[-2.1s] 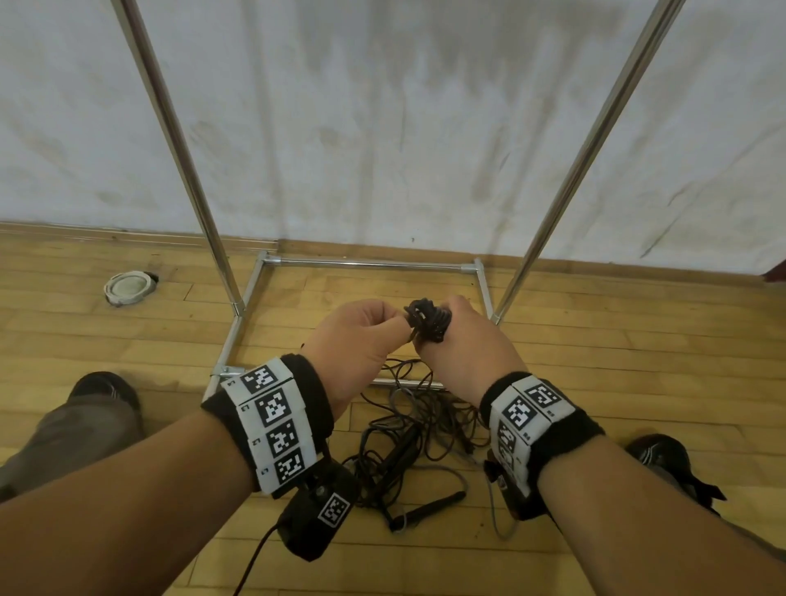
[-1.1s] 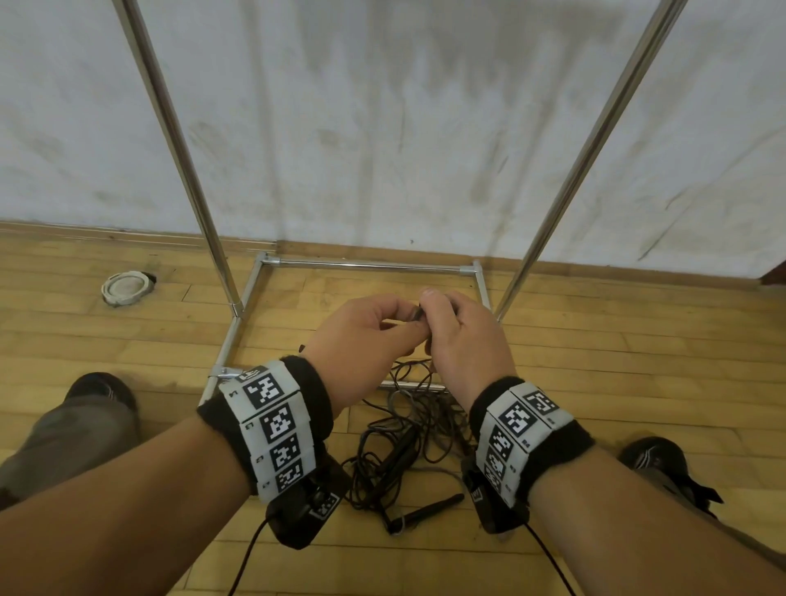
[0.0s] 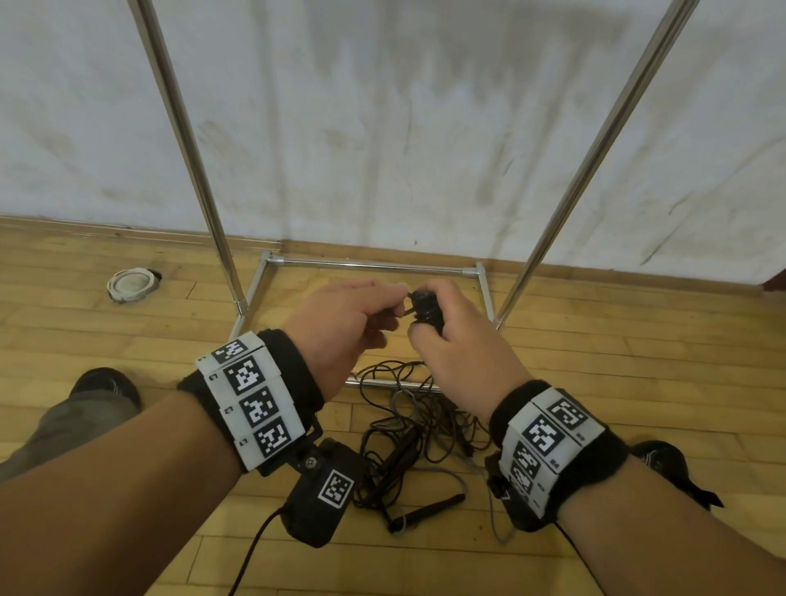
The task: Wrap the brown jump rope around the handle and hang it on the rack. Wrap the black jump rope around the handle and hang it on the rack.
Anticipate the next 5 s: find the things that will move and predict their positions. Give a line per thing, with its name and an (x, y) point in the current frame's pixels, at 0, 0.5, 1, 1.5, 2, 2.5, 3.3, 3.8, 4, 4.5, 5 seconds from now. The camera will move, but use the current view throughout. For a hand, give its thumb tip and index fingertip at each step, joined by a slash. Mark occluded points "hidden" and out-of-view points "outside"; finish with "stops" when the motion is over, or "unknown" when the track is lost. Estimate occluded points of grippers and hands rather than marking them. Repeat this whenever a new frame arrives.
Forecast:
dark brown jump rope: (426, 311) (439, 320) (437, 332) (432, 305) (466, 269) (504, 139) outside outside outside outside outside
left hand: (401, 289)/(405, 312) (431, 317)/(434, 344) (396, 303)/(391, 313) (396, 271)/(397, 283) (502, 152)/(523, 157) outside outside outside outside outside outside
right hand: (408, 322)/(408, 292) (417, 328)/(432, 335) (418, 339)/(429, 340) (407, 313)/(422, 317) (528, 184)/(499, 195) (540, 20)/(547, 57) outside outside outside outside outside

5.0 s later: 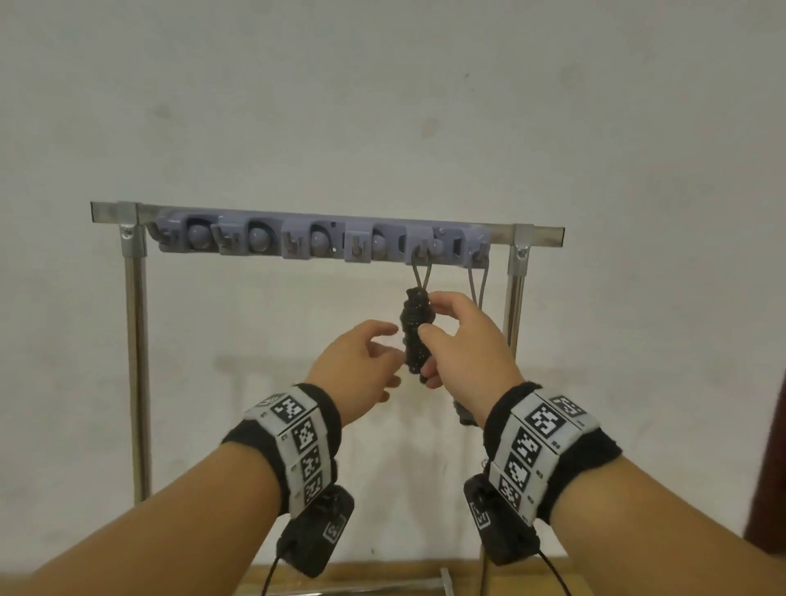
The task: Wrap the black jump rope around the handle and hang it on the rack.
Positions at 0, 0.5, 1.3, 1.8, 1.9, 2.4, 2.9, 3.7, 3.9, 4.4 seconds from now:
left hand: (397, 350)/(403, 339) outside outside outside outside outside outside outside outside outside
right hand: (425, 323)/(424, 296) outside outside outside outside outside outside outside outside outside

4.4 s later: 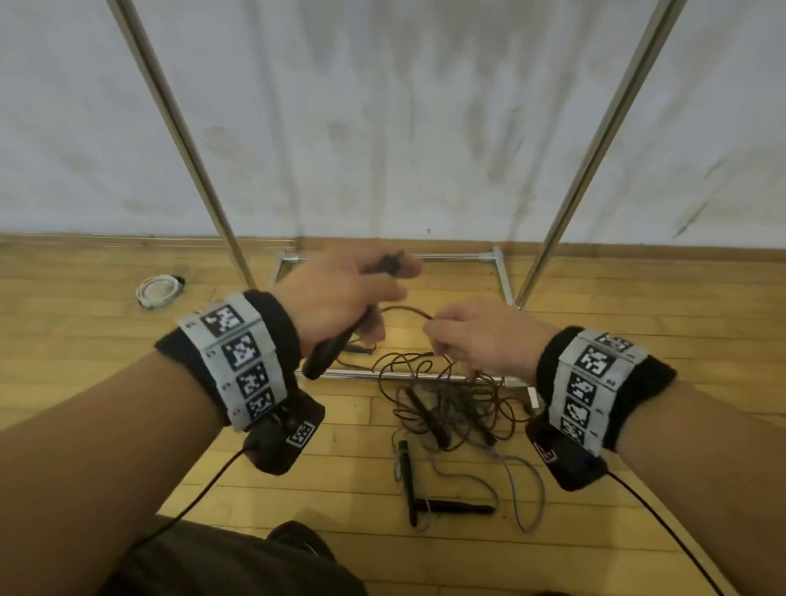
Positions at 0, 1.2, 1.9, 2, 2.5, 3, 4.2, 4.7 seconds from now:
black jump rope: (350, 320) (347, 303) (373, 308) (345, 281) (265, 277) (336, 293) (331, 295) (322, 256)
left hand: (402, 287)/(418, 272) (391, 264)/(404, 238) (416, 257)/(417, 258) (381, 224)/(381, 227) (285, 216)/(290, 229) (382, 245)/(389, 235) (387, 247)/(386, 227) (367, 184)/(360, 199)
right hand: (424, 324)/(431, 354) (462, 280)/(456, 311) (442, 299)/(440, 327) (456, 308)/(453, 336) (522, 319)/(526, 346) (494, 248)/(491, 280) (484, 295)/(483, 321) (493, 300)/(501, 326)

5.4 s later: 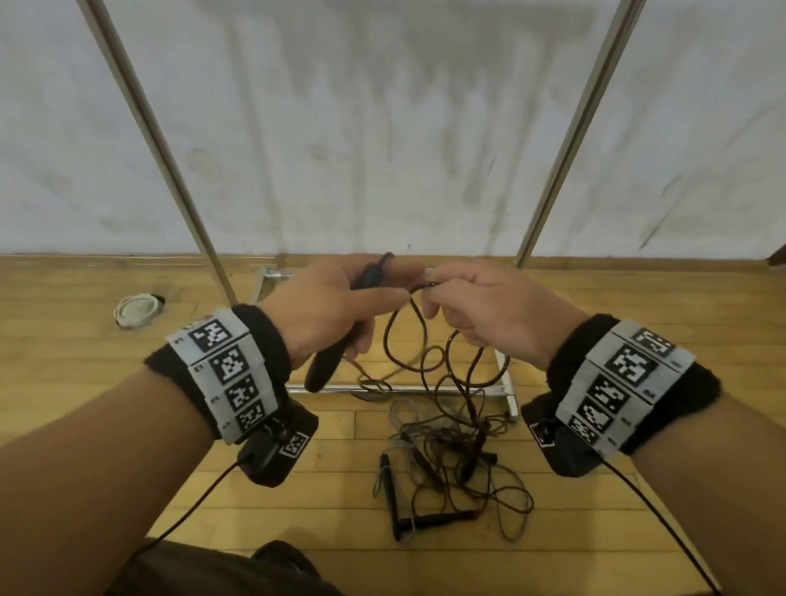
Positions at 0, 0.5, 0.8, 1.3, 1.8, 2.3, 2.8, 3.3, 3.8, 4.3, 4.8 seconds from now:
black jump rope: (345, 329) (244, 246) (287, 306) (365, 333) (318, 291) (332, 316) (329, 276) (310, 307) (431, 341) (434, 327) (398, 348)
left hand: (401, 294)/(417, 276) (255, 148)/(254, 169) (334, 243)/(331, 252) (438, 300)/(437, 312) (365, 227)/(359, 247) (388, 275)/(391, 258) (368, 210)/(366, 227) (358, 262)/(363, 252) (460, 366)/(449, 341) (489, 353)/(477, 326) (435, 317)/(449, 308)
right hand: (431, 291)/(429, 317) (497, 338)/(514, 366) (470, 331)/(486, 354) (449, 265)/(441, 287) (476, 318)/(475, 334) (463, 313)/(470, 338) (469, 303)/(474, 327) (483, 340)/(487, 370) (462, 272)/(445, 299) (484, 247)/(460, 263) (470, 313)/(477, 315)

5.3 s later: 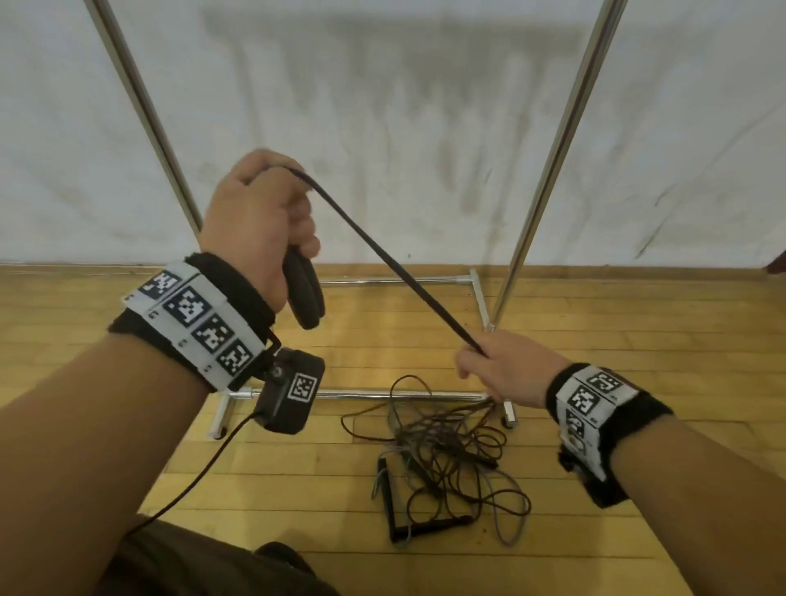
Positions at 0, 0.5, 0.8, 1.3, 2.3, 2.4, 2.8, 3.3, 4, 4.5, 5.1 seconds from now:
black jump rope: (301, 276) (266, 259) (354, 329) (343, 289) (395, 326) (391, 343) (404, 352) (423, 367) (378, 327) (421, 389) (435, 304)
left hand: (297, 194)/(297, 182) (248, 192)/(245, 187) (394, 271)/(405, 265) (338, 217)/(347, 207) (396, 334)/(367, 309) (400, 367)/(373, 330) (401, 375)/(401, 353) (405, 386)/(410, 364) (360, 343)/(357, 328) (387, 390)/(398, 376) (423, 322)/(423, 315)
right hand: (458, 352)/(463, 377) (572, 367)/(574, 361) (421, 338)/(406, 298) (431, 393)/(425, 355) (417, 297)/(425, 327) (402, 314)/(420, 341) (404, 331)/(424, 345) (458, 317)/(450, 326) (440, 348)/(434, 356) (453, 336)/(447, 352) (444, 310)/(437, 346)

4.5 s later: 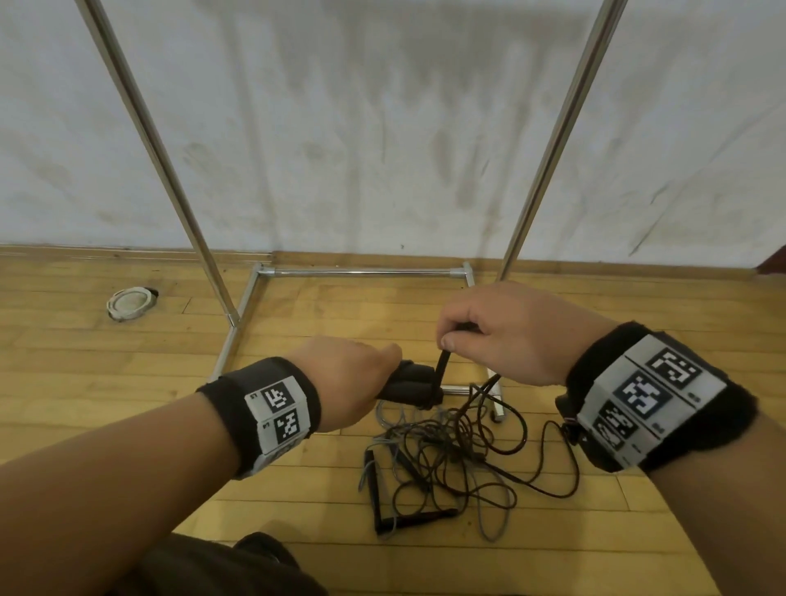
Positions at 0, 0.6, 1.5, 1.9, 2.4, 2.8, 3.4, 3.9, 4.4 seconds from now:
black jump rope: (409, 383) (425, 297) (406, 365) (410, 357) (416, 339) (409, 362) (431, 358) (399, 339) (446, 349)
left hand: (374, 383)/(385, 370) (413, 315)/(413, 308) (362, 371)/(378, 352) (374, 364)/(385, 350) (389, 353)/(406, 331) (381, 370)/(390, 366) (414, 381)/(427, 375) (356, 351)/(376, 327) (425, 355)/(439, 343)
right hand: (443, 330)/(437, 347) (435, 304)/(426, 340) (421, 331)/(428, 338) (454, 390)/(446, 294) (418, 378)/(394, 307) (418, 395)/(404, 372) (428, 336)/(442, 358) (424, 346)/(422, 356) (436, 300)/(434, 330)

